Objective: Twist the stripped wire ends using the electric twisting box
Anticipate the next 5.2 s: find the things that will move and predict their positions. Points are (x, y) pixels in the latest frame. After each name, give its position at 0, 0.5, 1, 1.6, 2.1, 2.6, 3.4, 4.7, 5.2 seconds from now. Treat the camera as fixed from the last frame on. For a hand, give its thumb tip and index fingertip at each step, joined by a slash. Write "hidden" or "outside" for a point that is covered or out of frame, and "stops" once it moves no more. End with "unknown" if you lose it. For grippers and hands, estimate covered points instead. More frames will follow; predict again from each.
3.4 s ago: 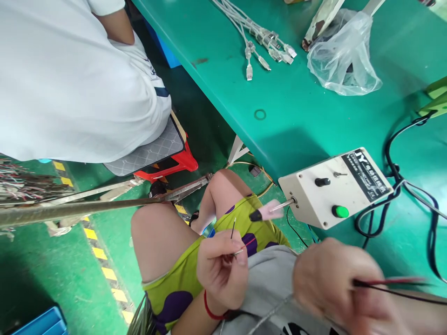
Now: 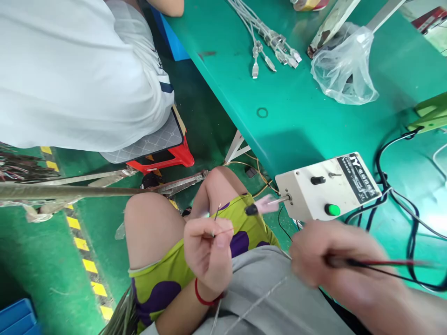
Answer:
silver cable with stripped colored wire ends: (269, 292) (258, 253) (263, 257) (260, 250) (260, 264) (249, 258) (246, 252) (268, 271) (278, 265)
left hand: (223, 232)/(224, 236) (256, 254)/(255, 251) (264, 275)/(269, 260) (257, 256)/(263, 250) (245, 242)/(245, 237) (230, 224)/(230, 224) (232, 216)/(233, 218) stops
right hand: (281, 275)/(297, 283) (262, 244)/(263, 249) (262, 236)/(262, 242) (256, 251)/(262, 244) (261, 222)/(259, 233) (273, 208)/(256, 228) (271, 199)/(258, 202) unknown

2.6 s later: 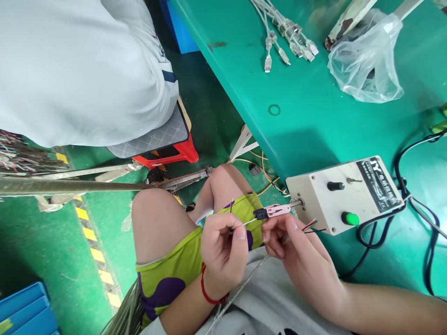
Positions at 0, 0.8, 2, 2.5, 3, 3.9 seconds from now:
silver cable with stripped colored wire ends: (258, 265) (255, 258) (277, 278) (292, 277) (257, 281) (253, 261)
left hand: (237, 227)/(238, 228) (240, 218)/(241, 221) (241, 218)/(241, 220) (239, 215)/(240, 219) (236, 222)/(236, 224) (241, 223)/(241, 225)
right hand: (285, 213)/(265, 232) (283, 204)/(268, 205) unknown

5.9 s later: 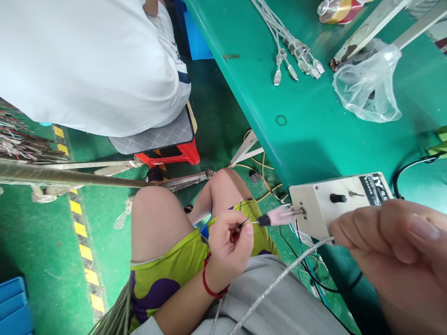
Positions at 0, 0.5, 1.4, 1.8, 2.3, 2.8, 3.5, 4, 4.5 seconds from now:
silver cable with stripped colored wire ends: (281, 277) (275, 316) (277, 272) (270, 265) (267, 262) (265, 258) (270, 264) (275, 269) (266, 268)
left hand: (247, 222)/(248, 229) (234, 230)/(238, 232) (287, 298)/(274, 296) (269, 277)/(269, 274) (262, 266)/(261, 262) (260, 257)/(260, 253) (266, 264)/(274, 262) (276, 282)/(280, 286) (263, 278)/(267, 274)

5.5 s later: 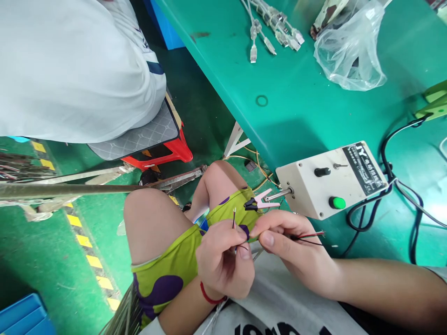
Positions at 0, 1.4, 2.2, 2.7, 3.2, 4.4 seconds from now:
silver cable with stripped colored wire ends: (250, 243) (240, 252) (240, 250) (241, 259) (271, 254) (242, 264)
left hand: (242, 245)/(243, 238) (232, 211)/(232, 213) (239, 211)/(239, 211) (239, 211)/(240, 212) (236, 213)/(239, 213) (231, 215)/(231, 215)
right hand: (257, 236)/(256, 239) (269, 189)/(252, 191) (270, 191)/(256, 188) (269, 223)/(269, 242) unknown

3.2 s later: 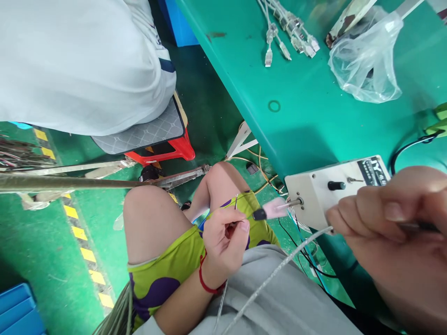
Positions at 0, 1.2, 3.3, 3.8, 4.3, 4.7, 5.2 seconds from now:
silver cable with stripped colored wire ends: (279, 268) (249, 278) (277, 269) (263, 286) (264, 251) (267, 257) (266, 261)
left hand: (243, 221)/(245, 221) (238, 223)/(238, 223) (241, 218)/(244, 222) (240, 241)/(238, 238) (259, 253)/(266, 258) (262, 260)/(269, 259) (251, 265)/(258, 261)

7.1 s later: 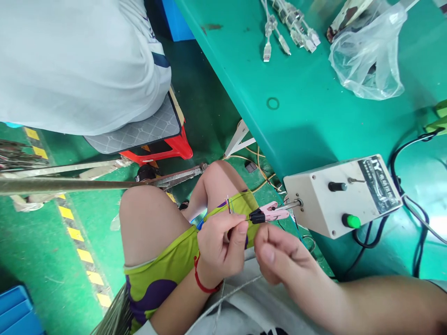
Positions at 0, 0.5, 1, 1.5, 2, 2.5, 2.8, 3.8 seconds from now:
silver cable with stripped colored wire ends: (249, 282) (285, 269) (254, 299) (248, 273) (248, 263) (249, 273) (249, 275) (247, 276)
left hand: (241, 224)/(244, 220) (238, 224)/(240, 220) (229, 231)/(230, 228) (236, 228)/(238, 221) (239, 229)/(241, 222) (240, 227)/(242, 219) (239, 226)/(240, 218) (240, 225)/(245, 221)
right hand: (269, 236)/(281, 273) outside/(434, 270) unknown

